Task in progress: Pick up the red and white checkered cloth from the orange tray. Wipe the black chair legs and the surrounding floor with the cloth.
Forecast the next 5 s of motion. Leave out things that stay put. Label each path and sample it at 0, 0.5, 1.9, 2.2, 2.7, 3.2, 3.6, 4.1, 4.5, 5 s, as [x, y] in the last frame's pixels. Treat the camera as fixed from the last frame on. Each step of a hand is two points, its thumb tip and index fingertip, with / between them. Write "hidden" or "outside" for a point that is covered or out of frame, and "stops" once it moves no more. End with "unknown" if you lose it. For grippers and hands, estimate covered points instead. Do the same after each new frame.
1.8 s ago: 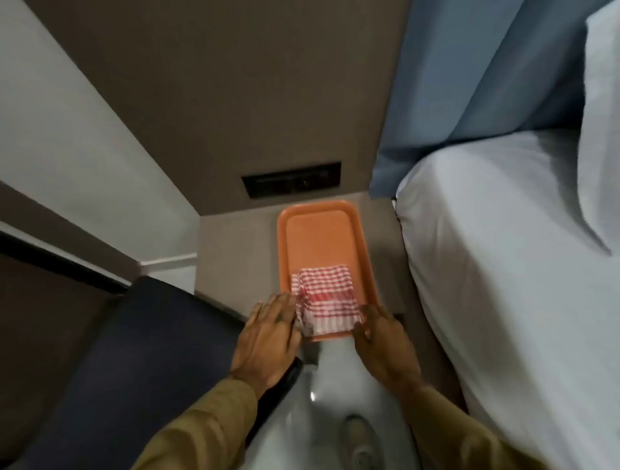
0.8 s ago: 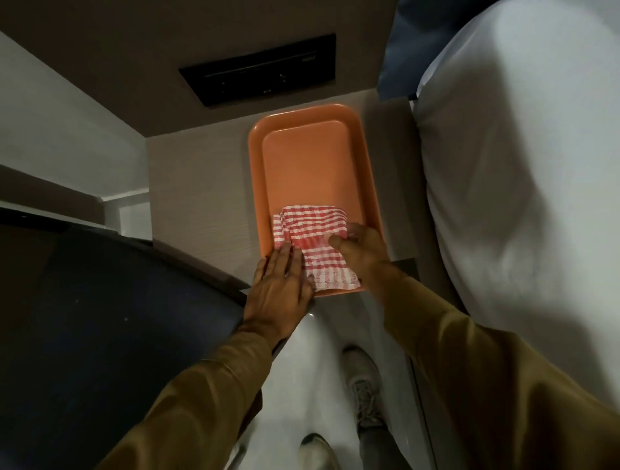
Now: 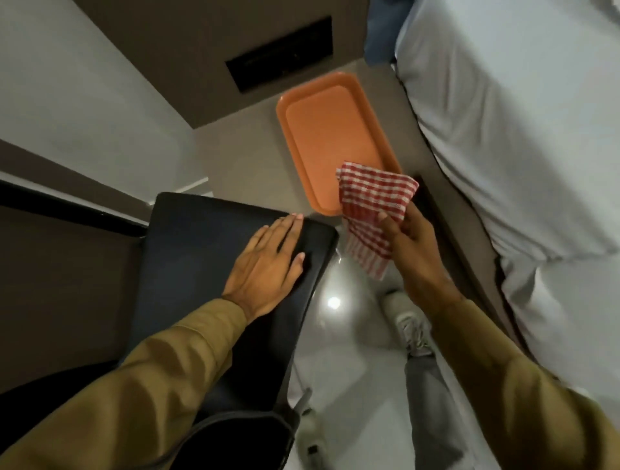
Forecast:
red and white checkered cloth: [372, 213] [394, 384] [303, 394] [299, 402] [306, 391] [297, 398] [306, 391] [305, 395] [304, 399] [309, 391]
left hand: [301, 250]/[297, 212] [317, 339]/[313, 296] [325, 365]/[322, 325] stops
right hand: [381, 212]/[380, 196] [409, 390]/[409, 371] [312, 401]/[304, 393] [304, 421]/[285, 420] [312, 397]/[306, 393] [303, 422]/[286, 418] [310, 398]/[305, 396] [309, 409]/[296, 408] [305, 421]/[292, 416] [310, 404]/[301, 399]

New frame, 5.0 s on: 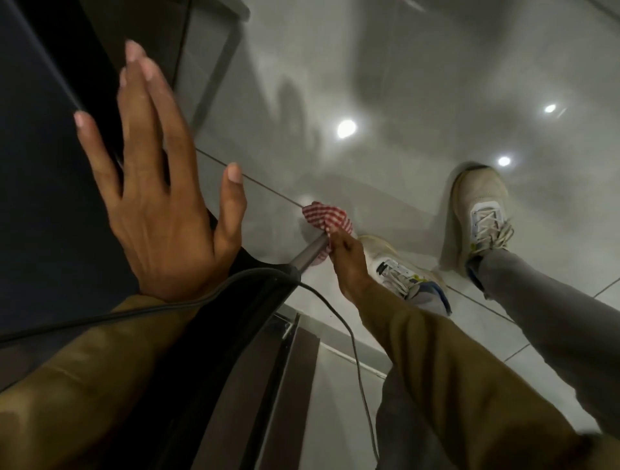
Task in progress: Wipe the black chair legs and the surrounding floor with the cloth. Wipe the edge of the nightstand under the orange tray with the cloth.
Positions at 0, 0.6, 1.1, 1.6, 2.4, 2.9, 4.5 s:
red and white checkered cloth: [327, 220] [304, 236] [311, 234] [339, 189] outside outside outside
left hand: [220, 157]/[138, 78] [222, 156]/[141, 75] [228, 159]/[145, 74] [161, 84]/outside outside outside outside
right hand: [333, 232]/[323, 234] [317, 263]/[303, 281] [322, 253]/[312, 264] [369, 186]/[347, 186] outside outside outside

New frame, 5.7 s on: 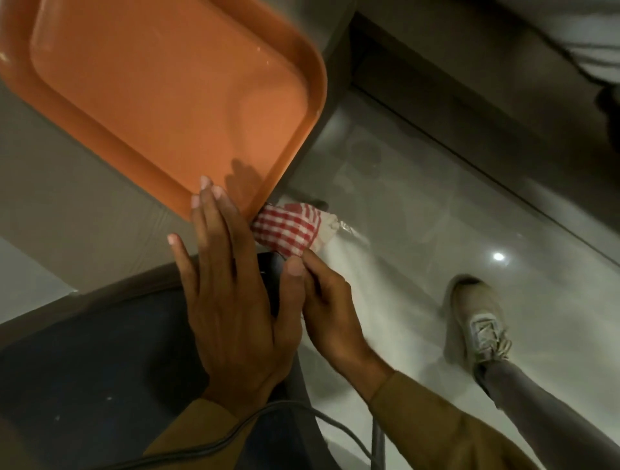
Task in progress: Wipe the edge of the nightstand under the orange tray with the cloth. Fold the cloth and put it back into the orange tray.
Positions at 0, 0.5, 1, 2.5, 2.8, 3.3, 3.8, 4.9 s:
red and white checkered cloth: [293, 229] [311, 205] [305, 215] [183, 106] [175, 90] [202, 107] [192, 88] [192, 88]
left hand: [287, 251]/[218, 194] [283, 249]/[214, 194] [289, 250]/[222, 196] [165, 128]/[122, 120] [127, 112]/[130, 126] [184, 128]/[132, 99] [224, 135]/[161, 118] [196, 115]/[136, 111]
right hand: [295, 265]/[275, 245] [317, 224]/[313, 217] [323, 238]/[312, 226] outside outside [216, 72]/[205, 52] [246, 118]/[211, 41] [230, 103]/[186, 12]

